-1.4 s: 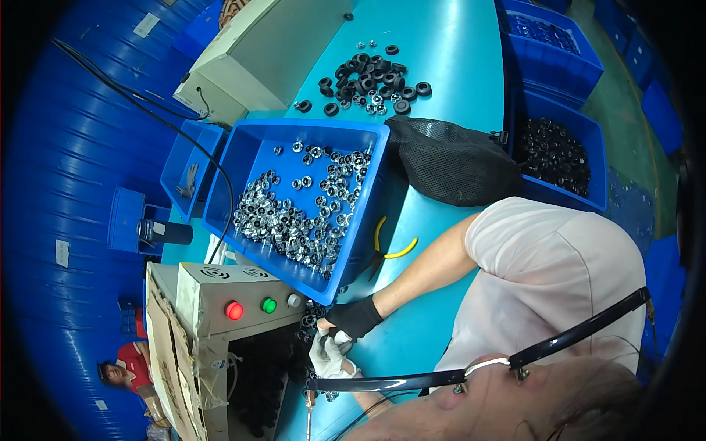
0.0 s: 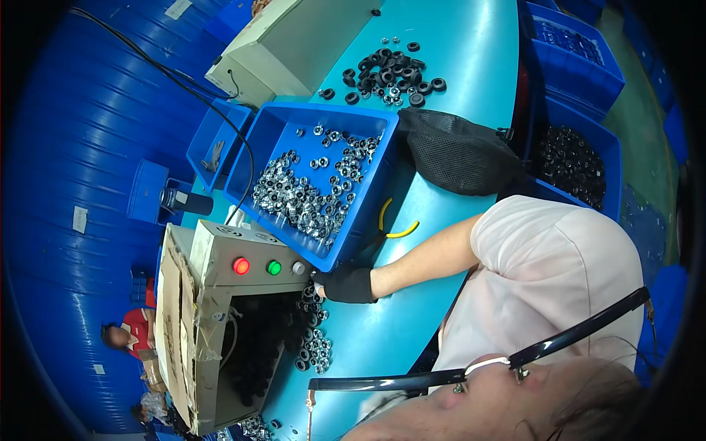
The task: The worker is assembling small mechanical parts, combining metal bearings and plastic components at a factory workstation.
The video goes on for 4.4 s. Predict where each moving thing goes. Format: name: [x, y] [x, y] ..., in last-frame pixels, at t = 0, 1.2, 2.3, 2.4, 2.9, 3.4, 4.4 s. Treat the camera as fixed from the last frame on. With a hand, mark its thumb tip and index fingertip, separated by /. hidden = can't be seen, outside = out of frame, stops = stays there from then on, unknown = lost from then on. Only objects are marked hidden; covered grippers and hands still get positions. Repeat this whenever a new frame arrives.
left hand: [361, 369]/[362, 369] [262, 302]/[249, 301] [323, 312]/[311, 302] [323, 313]/[310, 303] [325, 310]/[315, 300] [315, 316]/[317, 296] [339, 307]/[326, 300]
right hand: [326, 294]/[323, 283] [325, 306]/[311, 298] [328, 296]/[317, 290] [328, 296]/[318, 290] [330, 300]/[321, 296] [329, 301]/[314, 293] [342, 306]/[318, 299]

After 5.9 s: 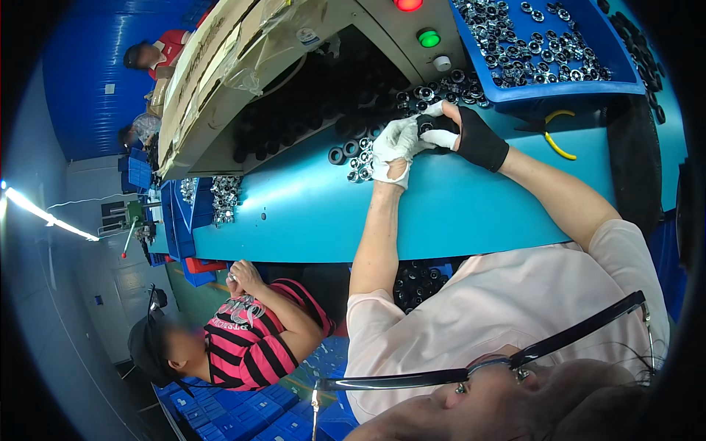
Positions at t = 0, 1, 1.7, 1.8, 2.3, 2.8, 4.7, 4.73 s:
black plastic ring: [426, 128] [411, 153] hidden hidden hidden hidden hidden hidden
black plastic ring: hidden hidden hidden hidden hidden [407, 106] [433, 131] [434, 132]
left hand: [411, 124]/[417, 123] [404, 144]/[404, 147] [354, 166]/[355, 157] [343, 104]/[338, 96] [351, 30]/[341, 22] [409, 111]/[395, 90] [443, 138]/[430, 123] [444, 138]/[432, 124]
right hand: [427, 138]/[425, 125] [425, 154]/[410, 128] [425, 111]/[420, 102] [426, 122]/[426, 112] [441, 139]/[432, 125] [440, 126]/[431, 107] [445, 138]/[438, 125] [447, 140]/[440, 127]

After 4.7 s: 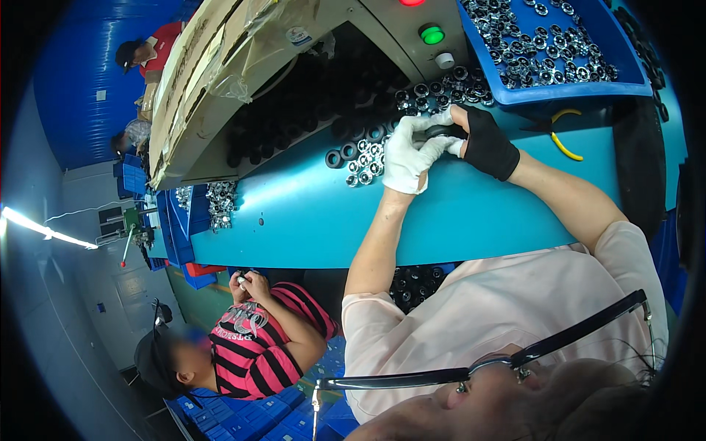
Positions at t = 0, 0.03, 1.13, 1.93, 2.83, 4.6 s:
silver metal bearing: hidden hidden hidden hidden [429, 108] [426, 128]
left hand: [445, 139]/[432, 123] [447, 140]/[434, 124] [428, 127]/[421, 117] [391, 311]/[383, 287] [349, 25]/[335, 11] [394, 146]/[412, 119]
right hand: [448, 139]/[441, 126] [449, 141]/[442, 128] [436, 133]/[427, 111] [415, 117]/[397, 113] [438, 122]/[420, 101] [437, 138]/[423, 111]

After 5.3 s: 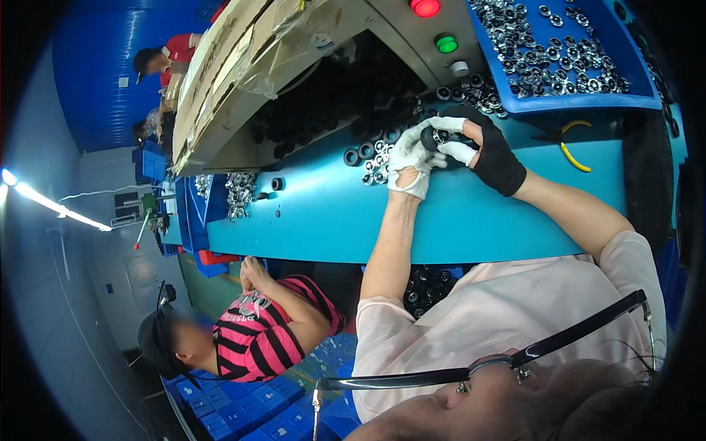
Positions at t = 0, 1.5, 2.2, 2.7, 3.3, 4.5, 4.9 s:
black plastic ring: [431, 139] [442, 136] [448, 136] [441, 136] [410, 240] hidden hidden
silver metal bearing: hidden hidden hidden hidden hidden [448, 119] [447, 136]
left hand: [430, 138]/[432, 123] [446, 144]/[438, 128] [432, 139]/[437, 128] [438, 136]/[438, 130] [413, 239]/[409, 235] [380, 54]/[364, 41] [439, 147]/[417, 116]
right hand: [451, 146]/[439, 127] [451, 149]/[441, 121] [447, 146]/[450, 135] [447, 150]/[441, 124] [463, 118]/[458, 102] [458, 130]/[449, 107] [448, 148]/[440, 125]

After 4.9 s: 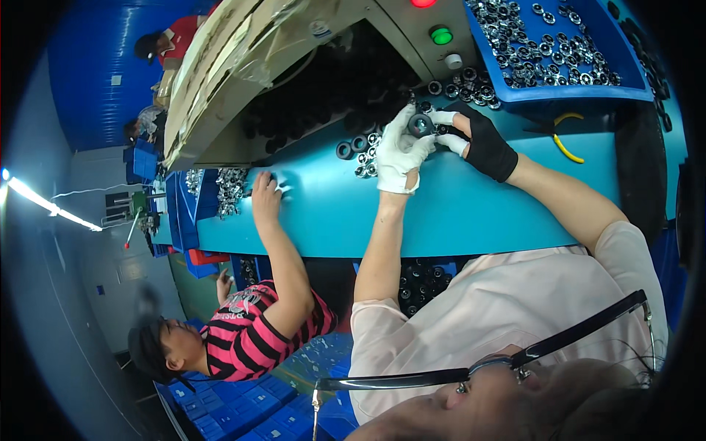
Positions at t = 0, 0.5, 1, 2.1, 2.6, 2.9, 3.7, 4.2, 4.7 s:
black plastic ring: [420, 126] [424, 128] [426, 137] [432, 137] [429, 139] [427, 140] [432, 137] [438, 137] [436, 131]
left hand: [432, 140]/[410, 109] [425, 133]/[421, 123] [403, 127]/[430, 141] [422, 127]/[433, 132] [433, 144]/[432, 134] [432, 145]/[418, 124] [433, 139]/[429, 126] [428, 138]/[428, 121] [419, 126]/[421, 117]
right hand: [442, 141]/[433, 118] [444, 139]/[434, 115] [444, 142]/[431, 121] [442, 148]/[431, 127] [442, 156]/[423, 131] [435, 156]/[421, 128] [433, 150]/[434, 137] [432, 150]/[430, 133] [432, 148]/[426, 127]

